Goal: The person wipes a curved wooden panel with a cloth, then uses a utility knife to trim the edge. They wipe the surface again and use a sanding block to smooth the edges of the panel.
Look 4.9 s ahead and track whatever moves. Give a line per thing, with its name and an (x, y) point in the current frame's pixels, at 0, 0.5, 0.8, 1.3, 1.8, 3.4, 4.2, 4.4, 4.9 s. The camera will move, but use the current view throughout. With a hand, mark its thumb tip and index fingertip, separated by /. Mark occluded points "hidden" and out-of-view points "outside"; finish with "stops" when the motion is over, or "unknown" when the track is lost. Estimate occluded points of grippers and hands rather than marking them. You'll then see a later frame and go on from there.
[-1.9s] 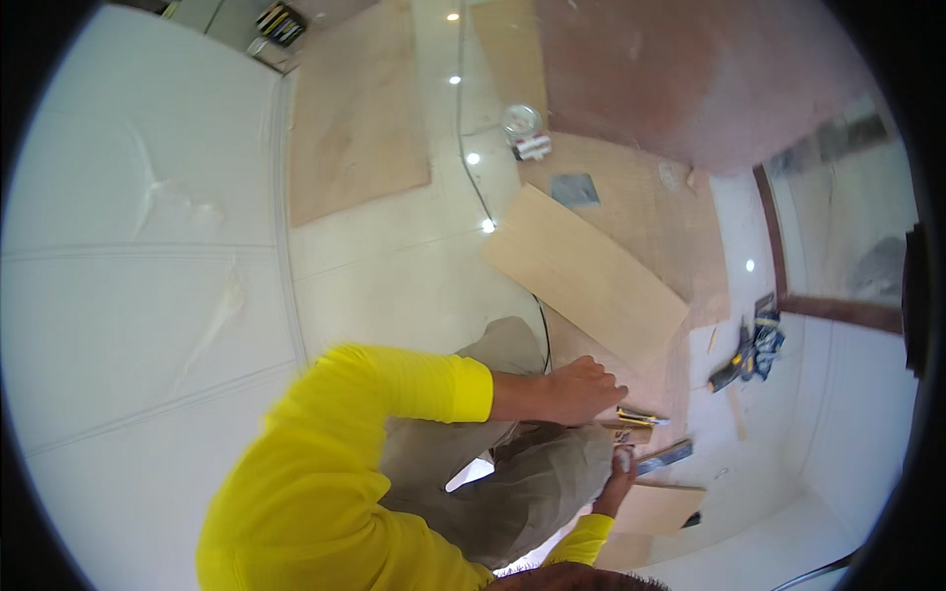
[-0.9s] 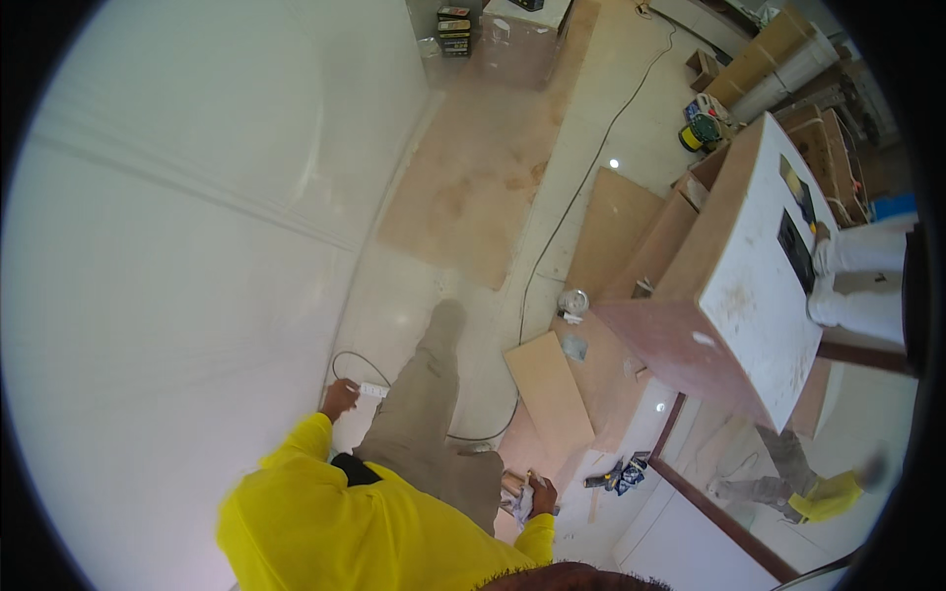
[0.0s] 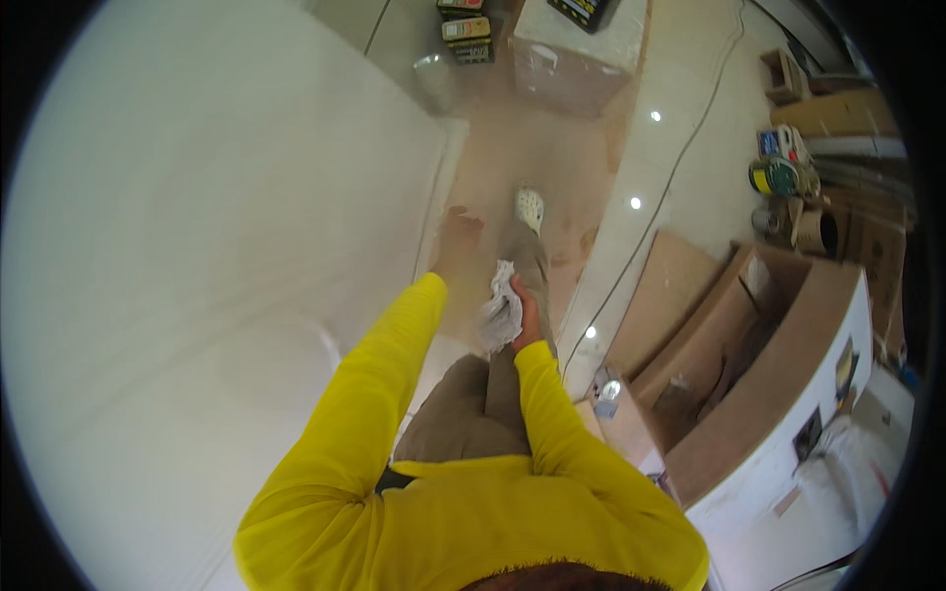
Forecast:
white cloth rag: (501, 307) (512, 251) (504, 238) (544, 223) (646, 314) (595, 437) (465, 545) (447, 547) (395, 529)
rectangular metal can: (438, 83) (438, 83) (427, 76) (498, 99) (686, 260) (698, 498) (542, 549) (545, 548) (551, 566)
left hand: (479, 221)/(461, 208) (454, 101)/(412, 110) (448, 85)/(408, 97) (493, 138)/(464, 96) (607, 267)/(696, 207) (621, 488)/(653, 527) (530, 537)/(565, 552) (532, 541)/(567, 549) (539, 566)/(565, 564)
right hand: (513, 276)/(498, 270) (525, 223)/(515, 221) (513, 217)/(508, 214) (557, 213)/(564, 208) (682, 304)/(686, 292) (607, 458)/(613, 442) (468, 555)/(478, 549) (447, 556)/(458, 551) (397, 536)/(401, 531)

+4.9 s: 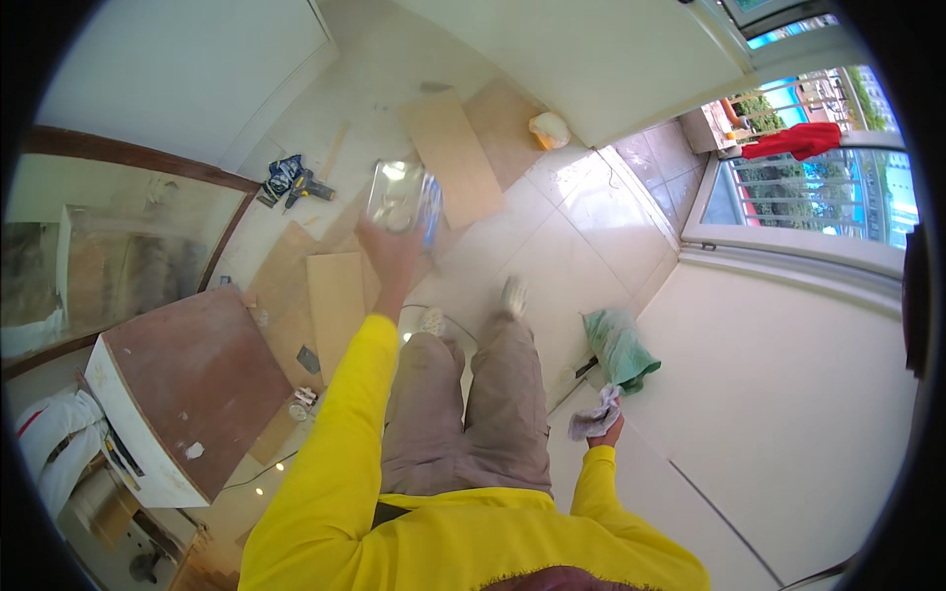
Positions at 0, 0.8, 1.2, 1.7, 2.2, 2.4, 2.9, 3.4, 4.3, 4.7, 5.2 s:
white cloth rag: (597, 417) (560, 164) (576, 145) (626, 140) (515, 188) (492, 203) (504, 195) (498, 200) (519, 205) (511, 190) (514, 207)
rectangular metal can: (402, 202) hidden hidden hidden hidden (481, 63) stops
left hand: (424, 225)/(367, 207) (479, 46)/(449, 48) (489, 49)/(449, 53) (447, 215)/(441, 210) (439, 239)/(433, 238) (444, 253)/(439, 251) (480, 291)/(475, 289) (496, 268)/(493, 265) (458, 199)/(453, 192) stops
right hand: (612, 397)/(608, 384) (560, 150)/(551, 153) (576, 135)/(569, 138) (636, 115)/(624, 104) (501, 186)/(495, 183) (480, 206)/(473, 204) (505, 200)/(498, 205) (492, 204)/(486, 208) (507, 200)/(503, 198) (504, 189)/(500, 185) (506, 205)/(501, 205)

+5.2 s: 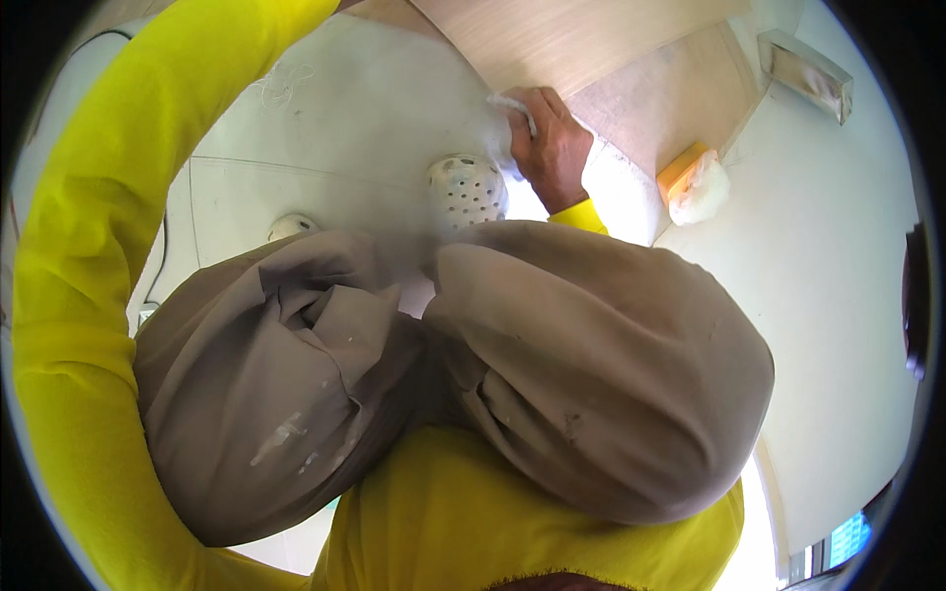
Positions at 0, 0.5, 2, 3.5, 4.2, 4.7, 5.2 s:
white cloth rag: (513, 130) (514, 99) (507, 110) (483, 40) (491, 73) (463, 47) (450, 13)
right hand: (509, 109)/(507, 96) (516, 79)/(514, 70) (509, 95)/(502, 85) (472, 9)/outside (489, 48)/(486, 41) (475, 21)/(457, 20) outside

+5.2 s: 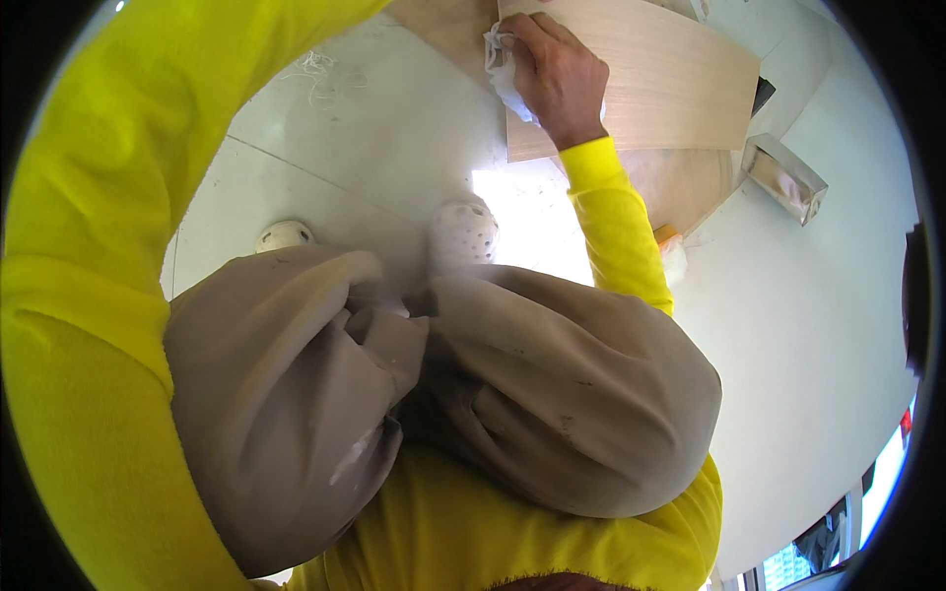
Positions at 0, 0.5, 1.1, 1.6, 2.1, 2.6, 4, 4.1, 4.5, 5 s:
white cloth rag: (507, 71) (511, 107) (502, 55) (512, 118) (514, 117) (493, 40) (478, 33) (503, 53) (496, 54) (492, 45)
left hand: outside outside (531, 6)/outside (530, 6)/outside (527, 1)/outside outside outside outside outside outside
right hand: (519, 44)/(508, 38) (523, 82)/(514, 79) (521, 37)/(507, 28) (528, 101)/(515, 94) (531, 92)/(512, 82) (509, 5)/outside outside (516, 33)/(505, 23) (509, 21)/(502, 9) (506, 3)/outside

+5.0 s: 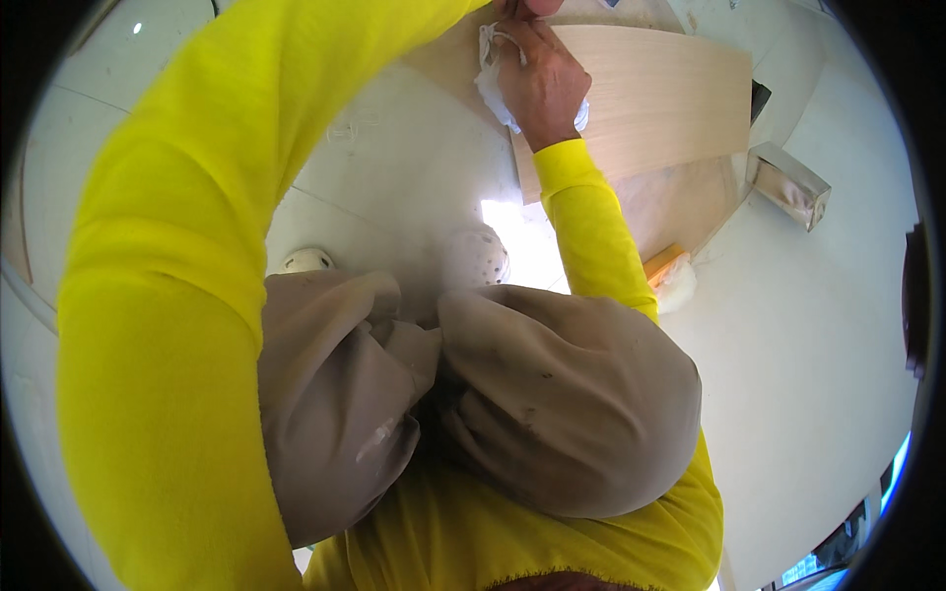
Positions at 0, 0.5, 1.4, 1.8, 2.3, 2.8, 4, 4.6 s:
white cloth rag: (498, 80) (504, 137) (546, 164) (527, 116) (564, 192) (567, 150) (527, 116) (574, 262)
left hand: (522, 5)/outside (514, 32)/(504, 19) (509, 25)/(494, 9) (508, 15)/outside (510, 28)/(497, 12) (519, 30)/(511, 12) (513, 19)/(506, 2) (495, 99)/(516, 76)
right hand: (508, 39)/(502, 25) (513, 96)/(514, 84) (517, 163)/(501, 142) (504, 92)/(495, 70) (532, 196)/(514, 177) (531, 150)/(505, 129) (511, 109)/(490, 92) (579, 235)/(576, 223)

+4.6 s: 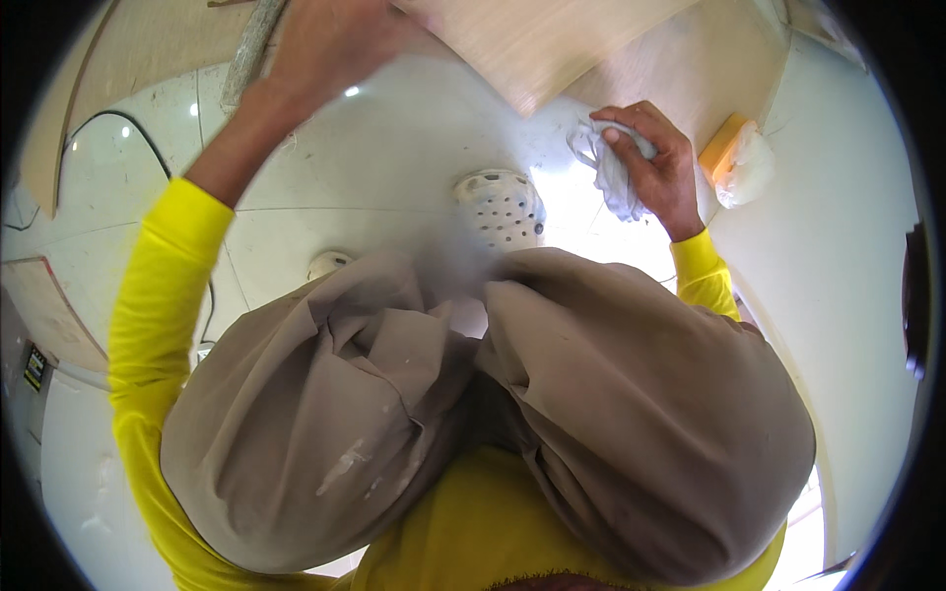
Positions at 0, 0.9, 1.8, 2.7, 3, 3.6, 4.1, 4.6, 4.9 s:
white cloth rag: (612, 167) (580, 143) (608, 129) (719, 271) (792, 339) (865, 294) hidden hidden hidden
light wooden panel: (540, 37) (540, 37) outside (788, 38) hidden hidden hidden hidden hidden
left hand: (415, 26)/outside (465, 61)/(475, 22) (369, 15)/outside unknown
right hand: (605, 133)/(595, 119) (571, 112)/(563, 93) (595, 91)/(592, 78) (747, 177)/(721, 194) (866, 264)/(824, 274) unknown

